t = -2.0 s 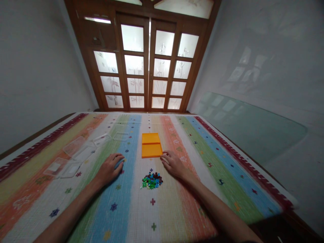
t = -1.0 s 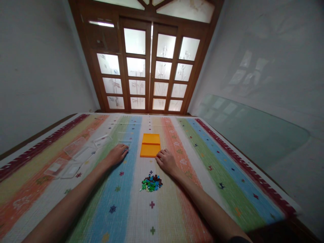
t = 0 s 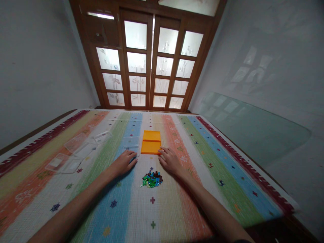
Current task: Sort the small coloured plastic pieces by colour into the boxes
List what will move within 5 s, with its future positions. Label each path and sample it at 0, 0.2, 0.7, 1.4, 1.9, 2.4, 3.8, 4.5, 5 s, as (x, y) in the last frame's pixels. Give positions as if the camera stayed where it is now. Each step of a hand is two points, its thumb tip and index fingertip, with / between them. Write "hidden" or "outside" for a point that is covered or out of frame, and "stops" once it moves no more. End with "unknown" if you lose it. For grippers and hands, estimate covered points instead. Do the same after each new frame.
medium clear hinged box: (102, 133) (102, 133) (104, 132) (105, 131) (150, 149) (172, 147) stops
large clear hinged box: (80, 146) (80, 146) (80, 146) (80, 146) (80, 146) (80, 146) (107, 156) (93, 161) (98, 159)
left hand: (136, 160)/(138, 157) (136, 161)/(138, 158) (109, 140)/(111, 136) (105, 140)/(108, 137) (137, 165)/(147, 163) (121, 151)/(124, 147) (112, 168)/(114, 168) (81, 166)/(77, 159) (109, 165)/(105, 162)
right hand: (160, 157)/(157, 153) (163, 159)/(159, 155) (165, 161)/(161, 155) (161, 160)/(158, 154) (149, 167)/(147, 166) (171, 158)/(170, 162) (171, 159)/(170, 162) (173, 160)/(171, 158) (173, 161)/(171, 161)

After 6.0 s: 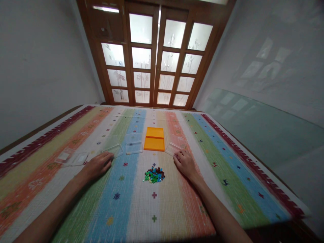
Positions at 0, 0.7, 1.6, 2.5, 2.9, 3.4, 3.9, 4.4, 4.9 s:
small clear box with white label: (72, 157) (72, 157) (72, 158) (150, 156) (179, 159) (191, 154) stops
left hand: (110, 161)/(114, 160) (111, 160)/(114, 159) (85, 160)/(80, 159) (142, 172)/(149, 173) (154, 171)/(160, 166) (139, 165)/(137, 171) (139, 168)/(140, 170) (139, 170)/(140, 170) (140, 171)/(140, 170)
right hand: (175, 156)/(174, 158) (176, 155)/(177, 160) (177, 156)/(177, 160) (152, 177)/(148, 174) (177, 170)/(173, 170) (190, 161)/(189, 165) (190, 163)/(188, 162) (169, 169)/(164, 169) (167, 171)/(163, 172)

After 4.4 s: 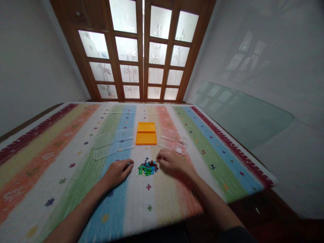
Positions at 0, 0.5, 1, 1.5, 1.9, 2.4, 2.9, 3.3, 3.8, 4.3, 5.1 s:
dark red plastic piece: hidden hidden hidden hidden hidden hidden hidden hidden (139, 166) (121, 155) (111, 154)
left hand: (132, 165)/(134, 166) (133, 166)/(133, 166) (132, 166)/(134, 166) (136, 176)/(138, 172) (137, 176)/(137, 176) (137, 169)/(140, 169) (141, 168)/(142, 167) (140, 166)/(140, 169) (138, 167)/(140, 169) (120, 156)/(121, 158) (105, 150)/(106, 151)

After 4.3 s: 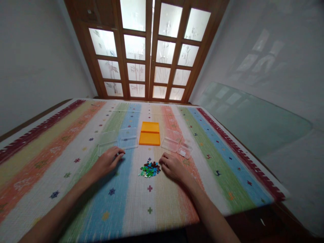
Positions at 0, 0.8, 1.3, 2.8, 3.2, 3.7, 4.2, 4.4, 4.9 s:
dark red plastic piece: (124, 154) (114, 152) (108, 151) stops
yellow plastic piece: hidden hidden (143, 175) (126, 141) (126, 142) (127, 146) stops
left hand: (123, 155)/(123, 157) (108, 147)/(109, 149) (143, 177)/(144, 178) (127, 143)/(128, 144) (128, 142)/(129, 143) (139, 170)/(143, 167) (143, 162)/(146, 163) (143, 164)/(145, 165) (140, 168)/(147, 167)

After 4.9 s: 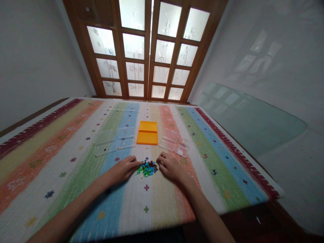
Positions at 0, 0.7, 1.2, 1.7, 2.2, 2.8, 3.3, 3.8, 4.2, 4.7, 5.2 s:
green plastic piece: (141, 163) (139, 144) (151, 140) stops
blue plastic piece: hidden hidden hidden hidden hidden (152, 169) (164, 154) (170, 144) (167, 142) stops
left hand: (137, 167)/(144, 166) (139, 147)/(140, 147) (148, 134)/(149, 135) (140, 161)/(142, 162) (139, 167)/(143, 165) (142, 173)/(146, 169) (142, 174)/(145, 173) (143, 175)/(147, 171) (142, 176)/(149, 172) (143, 176)/(144, 176) (140, 174)/(143, 175)
right hand: (161, 164)/(158, 166) (161, 164)/(158, 166) (160, 164)/(157, 165) (161, 165)/(156, 165) (160, 166)/(155, 166) (153, 171)/(151, 171) (166, 156)/(164, 156) (172, 146)/(169, 145) (158, 165)/(154, 164) (155, 174)/(152, 174) (153, 174)/(149, 174)

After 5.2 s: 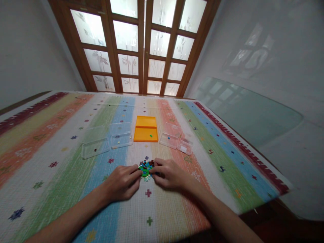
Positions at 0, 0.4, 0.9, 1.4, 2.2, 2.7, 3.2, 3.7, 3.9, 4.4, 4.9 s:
pale silvery plastic piece: hidden hidden (151, 173) (154, 169) (184, 143) hidden hidden hidden hidden hidden hidden
dark red plastic piece: hidden hidden hidden hidden hidden hidden (133, 168) (131, 166) (119, 149) (97, 143) (96, 144)
left hand: (139, 177)/(143, 177) (139, 176)/(141, 177) (138, 176)/(142, 176) (139, 176)/(142, 176) (139, 176)/(142, 176) (130, 169)/(134, 168) (131, 172)/(132, 173) (129, 167)/(131, 167) (116, 152)/(118, 152) (94, 144)/(92, 146) (101, 143)/(100, 142)
right hand: (154, 175)/(149, 176) (152, 175)/(150, 175) (153, 175)/(149, 176) (157, 166)/(155, 168) (187, 142)/(185, 145) (171, 151)/(173, 158) (165, 158)/(168, 165) (165, 160)/(168, 166) (164, 163)/(162, 166) (164, 168)/(157, 167) (162, 166)/(158, 167)

